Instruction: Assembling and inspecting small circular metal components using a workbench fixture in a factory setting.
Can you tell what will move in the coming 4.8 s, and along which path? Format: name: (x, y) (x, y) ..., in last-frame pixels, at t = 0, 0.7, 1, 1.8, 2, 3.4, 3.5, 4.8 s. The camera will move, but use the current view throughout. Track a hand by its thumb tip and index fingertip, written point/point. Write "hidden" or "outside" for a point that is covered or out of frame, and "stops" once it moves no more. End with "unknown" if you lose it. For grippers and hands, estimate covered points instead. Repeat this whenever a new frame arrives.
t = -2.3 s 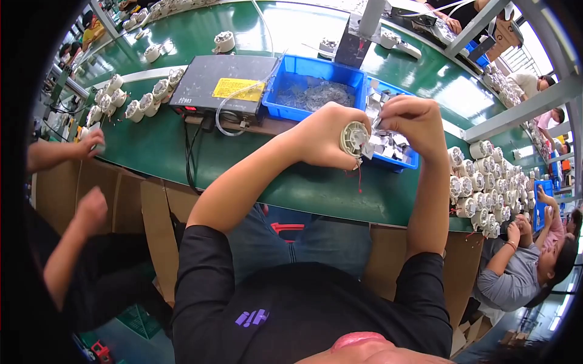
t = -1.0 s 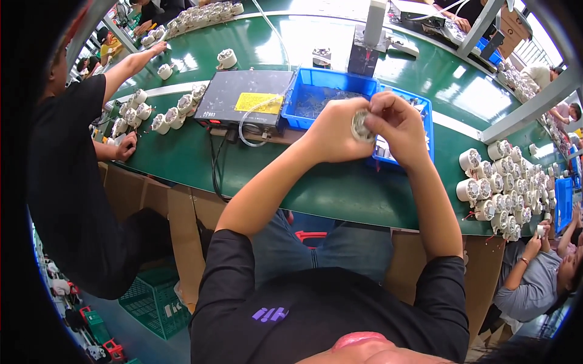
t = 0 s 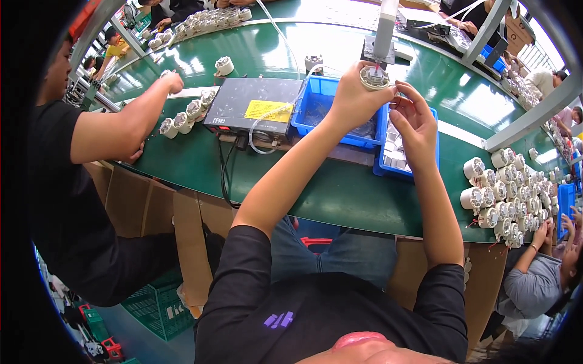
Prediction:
white round fan head with red wire: (374, 78) (377, 79) (397, 110) hidden hidden (423, 82) stops
white handheld fan with handle: (403, 55) (403, 55) (403, 55) (403, 55) (319, 41) (391, 129) (388, 121) (397, 90)
small silver metal plate: (374, 76) (377, 77) (402, 106) hidden hidden hidden hidden hidden
left hand: (395, 92)/(379, 70) (397, 94)/(381, 71) (405, 131)/(393, 98) (418, 185)/(417, 183) (420, 180)/(415, 180) (384, 127)/(379, 104) (385, 123)/(378, 101) (389, 101)/(386, 75)
right hand: (390, 115)/(396, 87) (395, 111)/(400, 87) (412, 102)/(405, 99) (386, 60)/(386, 45) (374, 62)/(378, 52) (391, 123)/(390, 110) (390, 120)/(389, 110) (399, 119)/(399, 89)

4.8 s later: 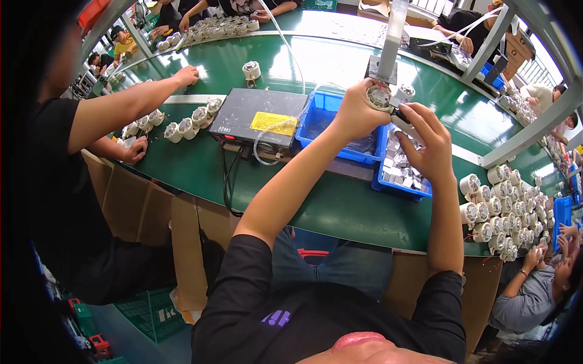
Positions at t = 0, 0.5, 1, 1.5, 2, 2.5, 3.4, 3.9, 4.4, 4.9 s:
white handheld fan with handle: (398, 113) (402, 111) (403, 111) (391, 108) (389, 105) (381, 133) (381, 190) (381, 195) (394, 167) (391, 165)
small silver metal plate: hidden hidden hidden hidden hidden hidden (407, 140) (383, 172) (390, 150) (389, 148)
left hand: (389, 119)/(387, 94) (388, 116)/(387, 92) (390, 116)/(387, 92) (380, 114)/(374, 91) (378, 110)/(372, 88) (366, 133)/(369, 108) (371, 182)/(388, 162) (375, 187)/(388, 172) (379, 163)/(387, 135) (378, 164)/(386, 136)
right hand: (398, 136)/(399, 108) (409, 132)/(419, 104) (410, 132)/(421, 107) (404, 134)/(417, 105) (404, 135)/(416, 104) (415, 152)/(417, 147) (411, 144)/(411, 143) (385, 167)/(388, 161) (396, 163)/(401, 140) (387, 166)/(394, 144)

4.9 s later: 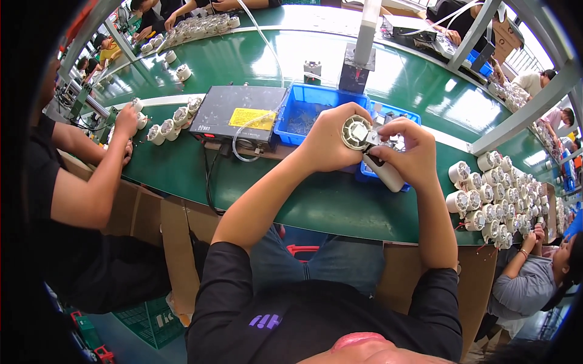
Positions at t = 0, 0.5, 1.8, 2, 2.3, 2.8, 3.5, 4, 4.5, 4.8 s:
white handheld fan with handle: (373, 155) (373, 161) (364, 147) (370, 112) (376, 102) (376, 99) (429, 94) (399, 87) stops
white round fan head with red wire: (459, 172) (459, 172) (459, 172) (459, 172) (459, 172) (459, 172) (459, 172) (460, 174) (400, 158) (356, 137)
small silver metal plate: (372, 137) (368, 144) (363, 136) (353, 101) (358, 89) (360, 85) hidden hidden hidden hidden
left hand: (361, 154)/(368, 125) (365, 161)/(370, 132) (365, 154)/(365, 123) (361, 123)/(356, 96) (366, 113)/(360, 87) (368, 108)/(362, 79) (354, 123)/(347, 90) (367, 150)/(380, 136) (389, 170)/(400, 131) (375, 154)/(375, 109)
right hand: (370, 156)/(376, 133) (367, 160)/(375, 144) (379, 142)/(380, 113) (396, 140)/(390, 119) (405, 119)/(401, 103) (406, 118)/(402, 100) (439, 101)/(441, 101) (460, 152)/(470, 148) (404, 177)/(405, 138) (373, 164)/(370, 130)

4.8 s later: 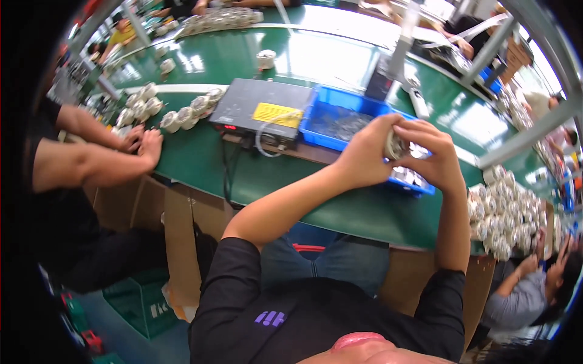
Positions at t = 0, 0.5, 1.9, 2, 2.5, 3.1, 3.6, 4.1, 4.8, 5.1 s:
white round fan head with red wire: (395, 143) (381, 118) (376, 84) (377, 84) (388, 142) (390, 177) (402, 151) (385, 164) (390, 151) (392, 130)
small silver metal plate: hidden hidden hidden hidden hidden (388, 180) (398, 160) (387, 164) (388, 149) (382, 126)
left hand: (395, 160)/(401, 118) (385, 135)/(380, 112) (383, 101)/(375, 79) (382, 101)/(376, 78) (377, 156)/(391, 136) (376, 191)/(386, 179) (389, 172)/(397, 152) (378, 176)/(383, 160) (383, 157)/(387, 139) (384, 143)/(381, 124)
right hand: (395, 169)/(395, 137) (391, 133)/(392, 122) (407, 123)/(387, 86) (410, 120)/(387, 86) (404, 155)/(402, 145) (391, 180)/(390, 168) (398, 169)/(404, 143) (387, 167)/(392, 157) (385, 157)/(387, 142) (386, 144)/(387, 123)

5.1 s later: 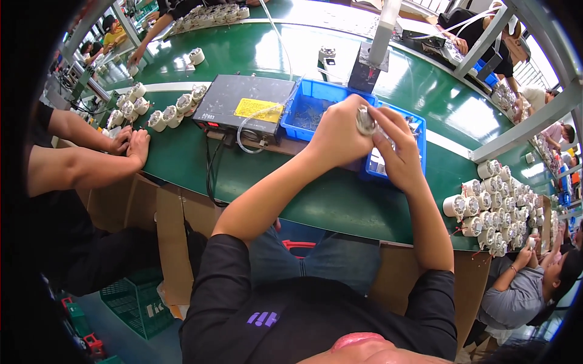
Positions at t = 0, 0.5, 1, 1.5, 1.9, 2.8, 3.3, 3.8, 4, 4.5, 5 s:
white round fan head with red wire: (365, 120) (369, 83) (391, 111) (449, 109) (404, 95) stops
white round fan head with red wire: hidden hidden hidden hidden hidden (378, 128) (358, 105) (342, 97) (352, 108) (366, 130) (372, 144)
small silver metal plate: (365, 118) (368, 82) (378, 109) (432, 93) hidden hidden hidden hidden hidden hidden hidden
left hand: (369, 136)/(364, 116) (379, 101)/(370, 78) (383, 127)/(382, 102) (381, 157)/(390, 132) (391, 170)/(402, 163) (385, 148)/(381, 111) (365, 122)/(357, 100) (347, 116)/(345, 90) (354, 121)/(355, 94) (360, 140)/(366, 115) (365, 153)/(378, 130)
right hand: (370, 137)/(371, 115) (377, 134)/(381, 102) (407, 120)/(403, 110) (440, 102)/(438, 103) (448, 138)/(450, 131) (384, 146)/(383, 127) (374, 114)/(377, 108) (419, 177)/(428, 165) (430, 167)/(434, 160) (444, 148)/(444, 146) (432, 140)/(433, 125)

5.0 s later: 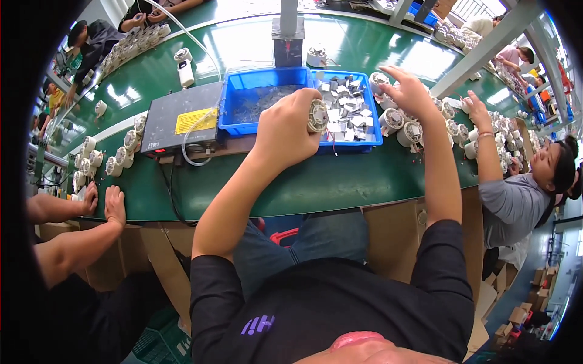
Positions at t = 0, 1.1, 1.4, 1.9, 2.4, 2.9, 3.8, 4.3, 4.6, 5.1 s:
white round fan head with red wire: (316, 116) (299, 88) (289, 64) (294, 58) (281, 62) (276, 61) (317, 116) (316, 132) (319, 134) (308, 112)
small silver metal plate: hidden hidden hidden hidden hidden hidden hidden (324, 134) (326, 137) (312, 110)
left hand: (313, 127)/(317, 100) (309, 107)/(297, 76) (310, 76)/(288, 53) (314, 71)/(292, 46) (300, 73)/(279, 50) (293, 73)/(274, 49) (315, 135)/(320, 106) (315, 152)/(325, 132) (316, 157)/(329, 139) (314, 132)/(315, 104)
right hand: (381, 93)/(379, 78) (319, 101)/(311, 83) (310, 76)/(307, 58) (315, 91)/(312, 51) (317, 86)/(300, 53) (330, 89)/(326, 75) (338, 109)/(338, 104) (329, 129)/(321, 116) (326, 139)/(311, 110) (318, 123)/(314, 86)

